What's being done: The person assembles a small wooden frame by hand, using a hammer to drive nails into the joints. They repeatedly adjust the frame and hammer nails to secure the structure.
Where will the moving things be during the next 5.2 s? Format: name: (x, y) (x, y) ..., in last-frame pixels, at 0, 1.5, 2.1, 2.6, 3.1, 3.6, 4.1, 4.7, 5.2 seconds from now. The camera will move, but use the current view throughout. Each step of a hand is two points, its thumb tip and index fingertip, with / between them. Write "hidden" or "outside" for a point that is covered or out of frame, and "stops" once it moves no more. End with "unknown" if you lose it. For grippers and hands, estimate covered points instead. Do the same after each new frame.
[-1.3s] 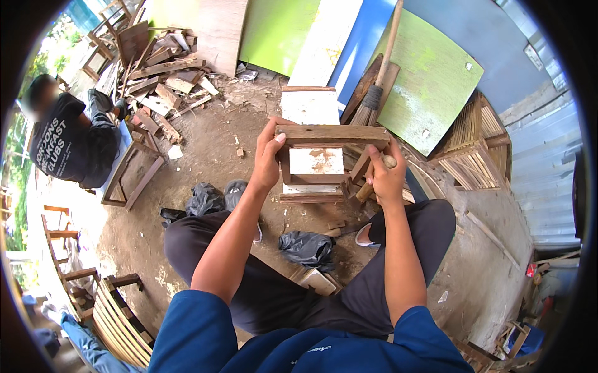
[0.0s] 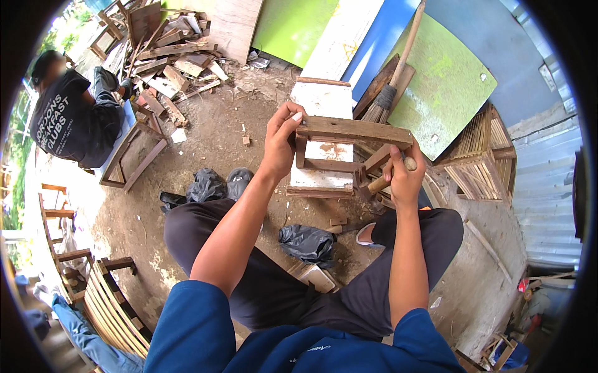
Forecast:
claw hammer: (381, 182) (388, 207) (346, 182) (359, 191) (424, 195) (376, 135) (391, 138) (389, 132) (396, 141)
left hand: (299, 116)/(303, 117) (315, 115)/(314, 115) (314, 117)/(318, 118) (313, 114)/(323, 112) (317, 116)/(324, 115) (324, 139)/(329, 123) (343, 148)/(333, 124) (340, 142)/(334, 118) (336, 142)/(332, 123)
right hand: (393, 146)/(399, 131) (423, 180)/(409, 200) (372, 166)/(369, 175) (376, 208)/(373, 191) (386, 191)/(393, 176) (365, 150)/(369, 130) (378, 156)/(380, 135) (376, 153)/(379, 130) (376, 142)/(380, 127)

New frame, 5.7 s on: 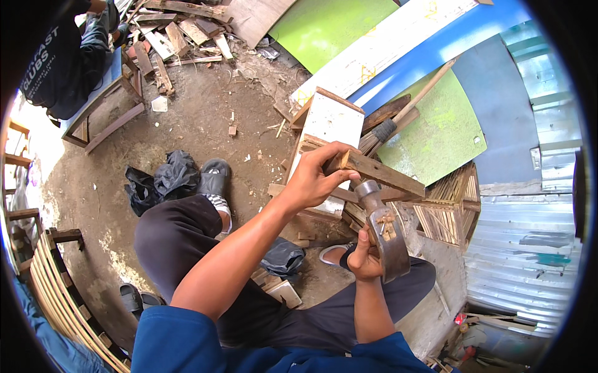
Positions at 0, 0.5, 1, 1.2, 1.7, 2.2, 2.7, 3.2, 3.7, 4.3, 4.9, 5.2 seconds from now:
small wooden frame: (369, 177) (379, 176) (373, 171) (373, 173) (369, 169) (367, 171) (368, 172) (367, 174) (386, 171) (389, 151) (351, 166) (321, 155)
claw hammer: (381, 233) (373, 200) (382, 213) (375, 191) (380, 226) (382, 220) (368, 186) (389, 217) (382, 259) (411, 207) (394, 189) (386, 184)
left hand: (355, 174)/(354, 154) (355, 170)/(352, 152) (351, 159)/(350, 143) (349, 158)/(349, 142) (346, 158)/(346, 139) (344, 157)/(342, 139) (345, 155)/(344, 137) (345, 156)/(343, 140) (340, 132)/(342, 134) (345, 149)/(336, 146) (319, 134)/(316, 152) (295, 149)/(291, 158)
right hand: (361, 228)/(371, 217) (356, 208)/(364, 201) (359, 206)/(367, 199) (357, 201)/(361, 198) (357, 223)/(362, 211) (359, 206)/(363, 198) (351, 197)/(362, 189) (366, 213)/(375, 206) (380, 244)/(379, 248) (405, 193)/(405, 200) (383, 190)/(387, 187) (377, 181)/(381, 177)

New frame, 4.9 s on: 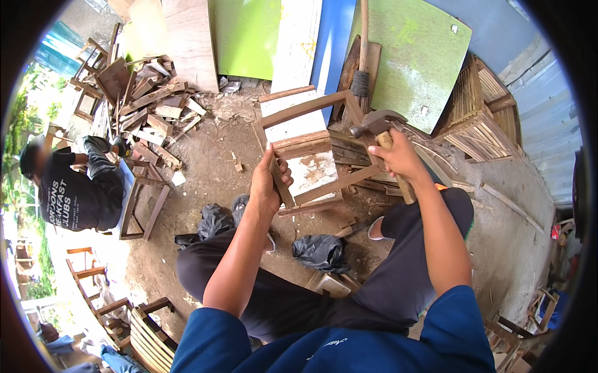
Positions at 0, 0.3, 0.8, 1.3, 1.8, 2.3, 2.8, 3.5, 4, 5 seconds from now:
small wooden frame: (318, 147) (290, 154) (289, 160) (293, 161) (282, 153) (268, 201) (275, 198) (285, 189) (287, 189) (286, 195)
claw hammer: (385, 140) (373, 140) (389, 159) (416, 203) (411, 210) (401, 214) (396, 211) (336, 200) (340, 198) (350, 177)
left hand: (266, 142)/(279, 156) (263, 164)/(266, 172) (280, 189)/(299, 200) (311, 156)/(297, 155) (317, 133)/(303, 135) (280, 158)/(276, 167) (283, 165)/(273, 181) (286, 165)/(266, 180) (251, 211)/(258, 222) (250, 211)/(258, 216)
right hand: (371, 148)/(378, 142) (361, 143)/(365, 136) (379, 165)/(380, 159) (411, 197)/(408, 197) (410, 205)/(404, 210) (400, 208)/(392, 214) (393, 205)/(388, 214) (317, 214)/(335, 194) (322, 206)/(333, 195) (335, 170)/(341, 172)

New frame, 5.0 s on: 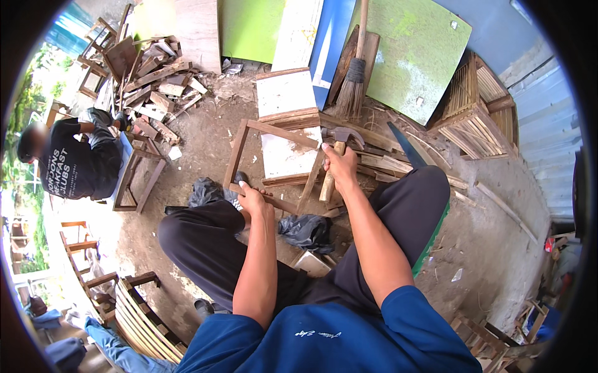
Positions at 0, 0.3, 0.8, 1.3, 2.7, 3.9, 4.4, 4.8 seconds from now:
small wooden frame: (274, 166) (275, 161) (276, 176) (275, 183) (276, 181) (268, 158) (252, 129) (259, 132)
claw hammer: (337, 152) (339, 152) (346, 157) (351, 172) (354, 159) (356, 129) (322, 119) (316, 121)
left hand: (239, 180)/(246, 186) (257, 185)/(259, 188) (308, 201)/(281, 201) (308, 206)/(282, 211) (309, 204)/(291, 211) (220, 171)/(252, 183) (182, 130)/(202, 148) (276, 115)/(270, 88)
right hand: (323, 144)/(329, 146) (326, 144)/(328, 147) (340, 152)/(342, 155) (349, 174)/(348, 171) (354, 158)/(352, 156) (340, 146)/(332, 120) (299, 126)/(302, 113) (295, 124)/(297, 114)

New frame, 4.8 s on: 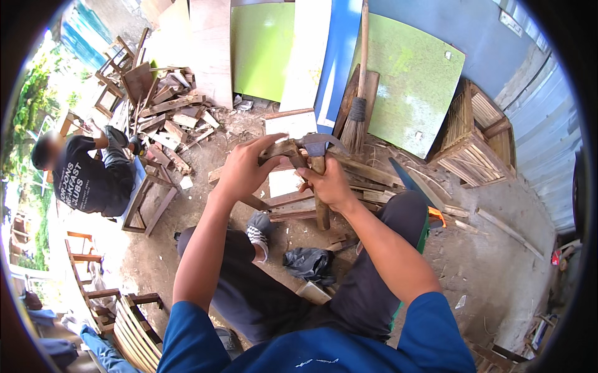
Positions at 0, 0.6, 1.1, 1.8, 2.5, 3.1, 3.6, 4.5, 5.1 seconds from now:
claw hammer: (318, 164) (319, 161) (321, 165) (324, 167) (326, 170) (359, 151) (361, 134) (350, 133) (348, 134)
left hand: (281, 159)/(277, 134) (282, 147)/(282, 133) (290, 159)/(286, 142) (292, 163)/(290, 145) (296, 167)/(290, 155) (300, 172)/(294, 160) stops
right hand: (299, 167)/(301, 158) (299, 165)/(304, 150) (302, 169)/(306, 157) (304, 173)/(306, 159) (308, 177)/(310, 166) (350, 148)/(344, 135) (350, 133)/(343, 121) (341, 141)/(343, 143) (337, 146)/(355, 158)

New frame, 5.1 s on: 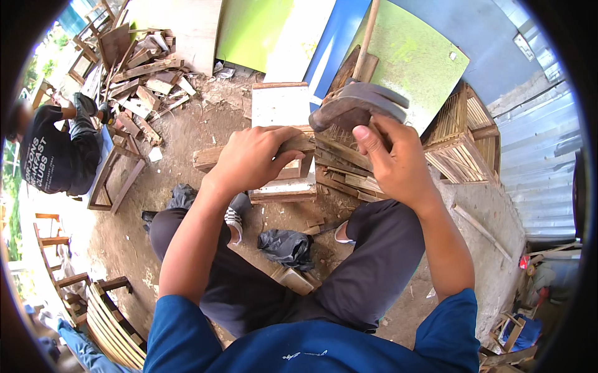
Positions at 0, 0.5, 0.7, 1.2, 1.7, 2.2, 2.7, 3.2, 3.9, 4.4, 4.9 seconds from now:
claw hammer: (366, 119) (378, 110) (367, 117) (384, 99) (403, 97) (421, 96) (405, 104) (350, 140) (342, 150) (318, 143) (320, 146)
left hand: (296, 155)/(292, 137) (302, 154)/(294, 142) (301, 155)/(292, 143) (297, 157)/(294, 143) (301, 155)/(297, 142) (300, 155)/(296, 142) (302, 156)/(296, 143) (304, 157)/(297, 145) (286, 160)/(288, 137) (274, 156)/(274, 132) (280, 152)/(279, 126)
right hand: (355, 130)/(367, 146) (365, 118)/(361, 121) (361, 122)/(363, 131) (382, 111)/(379, 125) (398, 115)/(389, 127) (409, 114)/(400, 133) (378, 124)/(377, 131) (351, 149)/(352, 132) (315, 163)/(321, 148) (288, 160)/(297, 140) (289, 158)/(304, 135)

